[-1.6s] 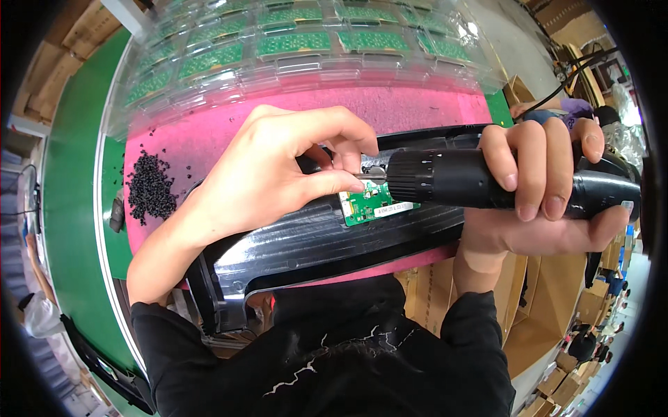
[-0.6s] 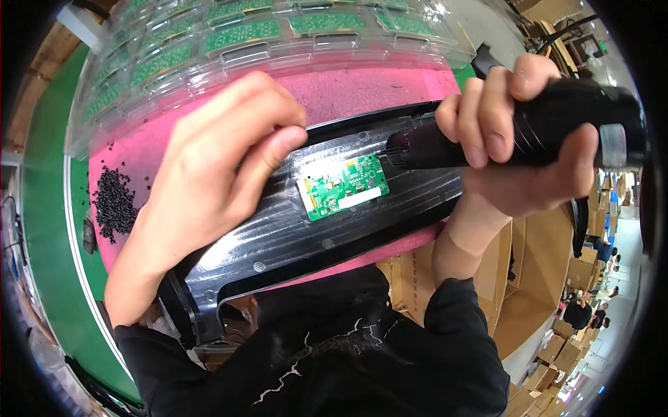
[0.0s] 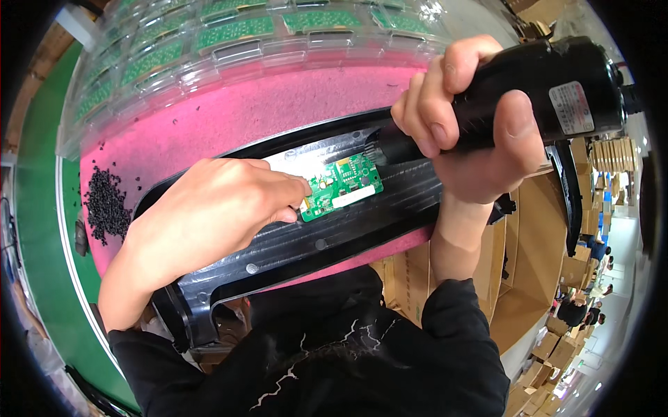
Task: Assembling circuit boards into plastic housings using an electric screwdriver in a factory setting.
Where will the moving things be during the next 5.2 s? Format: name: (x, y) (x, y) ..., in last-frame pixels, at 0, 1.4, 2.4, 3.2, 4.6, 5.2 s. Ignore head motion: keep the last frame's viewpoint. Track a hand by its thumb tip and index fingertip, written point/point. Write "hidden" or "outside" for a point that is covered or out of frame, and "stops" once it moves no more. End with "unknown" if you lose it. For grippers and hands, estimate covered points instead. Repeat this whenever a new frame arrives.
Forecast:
black electric screwdriver: (491, 106) (502, 155) (501, 126) (478, 119) (471, 184) (469, 196)
green circuit board: (340, 186) (339, 182) (346, 185) (346, 186) (321, 194) (321, 194)
left hand: (286, 218)/(281, 204) (322, 215)/(318, 159) (325, 214)/(322, 167) (321, 214)/(321, 171) (301, 165)/(298, 161) (315, 205)/(309, 187)
right hand: (544, 111)/(456, 73) (610, 175)/(564, 117) (580, 103)/(486, 71) (521, 116)/(443, 68) (605, 223)/(577, 166) (593, 268)/(580, 200)

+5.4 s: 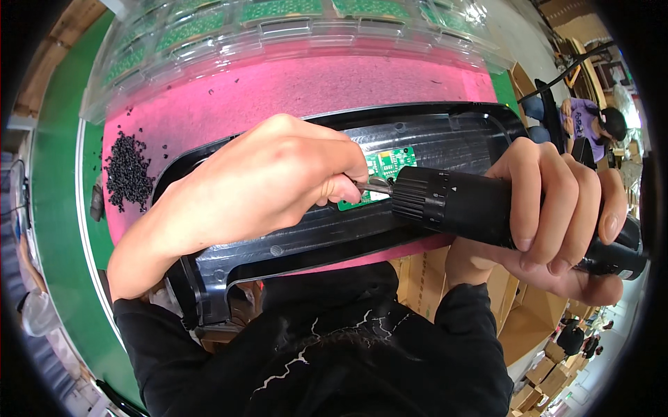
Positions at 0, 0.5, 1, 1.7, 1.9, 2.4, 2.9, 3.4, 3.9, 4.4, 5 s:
black electric screwdriver: (506, 212) (503, 195) (497, 169) (485, 129) (505, 168) (507, 175) (500, 195) (486, 204) (502, 198) (550, 174) (544, 155)
left hand: (353, 198)/(353, 177) (336, 146)/(333, 137) (334, 124)/(320, 113) (314, 153)/(310, 137) (326, 161)/(325, 148) (352, 165)/(338, 156) (332, 120)/(307, 119) (329, 159)/(321, 142) (344, 192)/(339, 168) (332, 176)/(338, 147) (332, 177)/(337, 155)
right hand: (596, 307)/(605, 236) (584, 315)/(567, 180) (575, 281)/(501, 140) (594, 171)/(450, 67) (636, 249)/(596, 145) (638, 231)/(599, 145) (540, 345)/(478, 184) (459, 378)/(405, 187) (610, 305)/(605, 206) (613, 269)/(564, 144) (578, 266)/(511, 142)

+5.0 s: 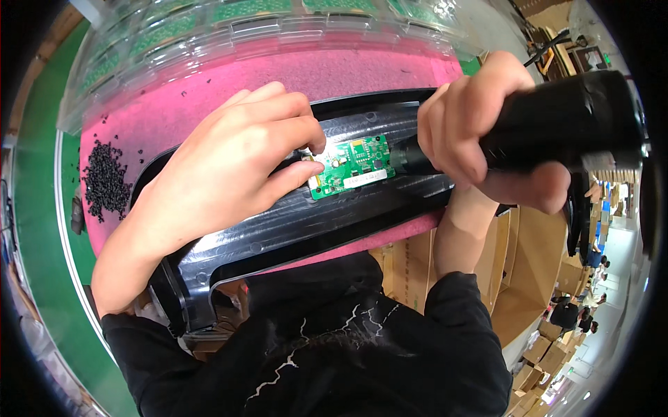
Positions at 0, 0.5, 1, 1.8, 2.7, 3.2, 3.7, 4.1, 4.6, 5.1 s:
black electric screwdriver: (517, 130) (512, 142) (484, 92) (457, 70) stops
black plastic housing: (318, 203) (318, 203) (318, 203) (318, 203) hidden (30, 281) (37, 305) stops
green circuit board: (350, 167) (348, 166) (351, 165) (347, 158) hidden (32, 307) (39, 317) stops
black plastic housing: hidden hidden hidden (587, 195) (570, 186) (566, 185) (452, 170) (340, 212) (347, 207) (340, 208)
left hand: (305, 169)/(309, 147) (304, 168)/(306, 149) (304, 167)/(304, 148) (212, 101)/(229, 59) (58, 320)/(36, 298) (36, 313)/(35, 300) (69, 215)/(48, 159) (248, 161)/(230, 141) (246, 181)/(237, 169) (238, 182)/(235, 169)
right hand: (564, 229)/(480, 114) (573, 246)/(491, 131) (554, 65)/(519, 47) (561, 108)/(580, 103) (562, 186)/(573, 172) (582, 189)/(590, 171) (475, 225)/(453, 196) (337, 123)/(333, 99) outside outside

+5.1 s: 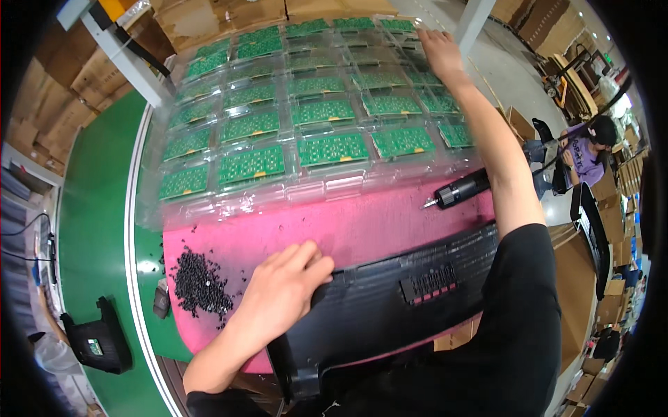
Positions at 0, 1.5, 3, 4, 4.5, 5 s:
black electric screwdriver: (467, 187) (467, 187) (467, 187) (455, 143) (490, 207) (494, 235)
black plastic housing: (391, 297) (398, 315) (353, 279) (362, 291) stops
green circuit board: (401, 27) (419, 277) (397, 270) stops
left hand: (320, 280)/(319, 272) (376, 303)/(386, 254) (234, 254)/(222, 226) (232, 229)/(234, 219) (378, 233)/(389, 217) (378, 238)/(391, 227)
right hand: (428, 48)/(416, 31) (444, 282)/(449, 239) (494, 232)/(501, 192) (446, 136)/(440, 122) (578, 191)/(552, 179) (585, 234)/(562, 201)

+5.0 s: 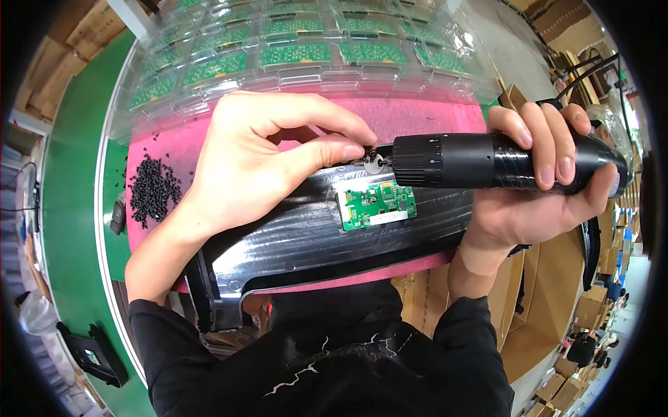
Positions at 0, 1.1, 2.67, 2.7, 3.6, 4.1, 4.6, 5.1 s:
black electric screwdriver: (501, 162) (482, 174) (506, 169) (504, 174) (476, 204) (468, 185) (450, 136) (476, 179)
green circuit board: (377, 204) (377, 204) (385, 203) (385, 203) (364, 209) stops
left hand: (349, 150)/(366, 134) (325, 160)/(349, 154) (333, 228)/(334, 219) (339, 226)/(339, 215) (342, 201)/(348, 189) (343, 169)/(346, 157) (320, 156)/(322, 144) (339, 187)/(333, 170)
right hand: (613, 175)/(585, 127) (605, 229)/(582, 162) (560, 175)/(508, 129) (580, 189)/(537, 140) (584, 255)/(562, 194) (542, 222)/(481, 157) (395, 177)/(367, 134) (577, 206)/(522, 148)

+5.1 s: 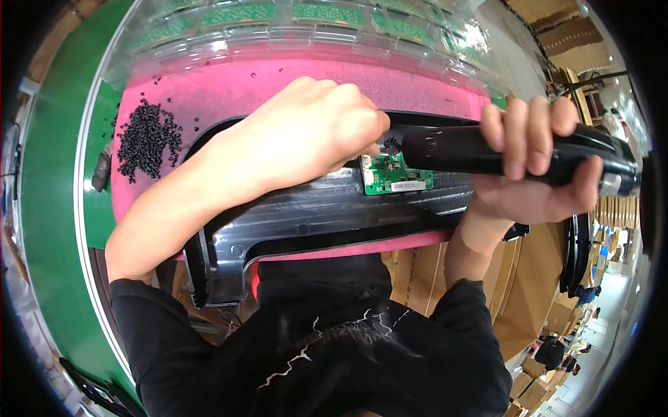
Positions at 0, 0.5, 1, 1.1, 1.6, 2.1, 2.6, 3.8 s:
black electric screwdriver: (511, 151) (518, 169) (506, 179) (506, 173) (498, 188) (525, 214) (549, 196) (519, 124)
left hand: (367, 146)/(363, 128) (381, 148)/(376, 134) (391, 118)/(363, 117) (393, 111)/(365, 110) (379, 147)/(370, 133) (385, 178)/(380, 156) (373, 169)/(385, 140) (370, 169)/(372, 147)
right hand: (596, 182)/(560, 127) (597, 211)/(565, 151) (538, 223)/(496, 154) (524, 203)/(483, 145) (536, 224)/(486, 160) (603, 298)/(603, 228) (603, 247)/(580, 177) (539, 86)/(519, 83)

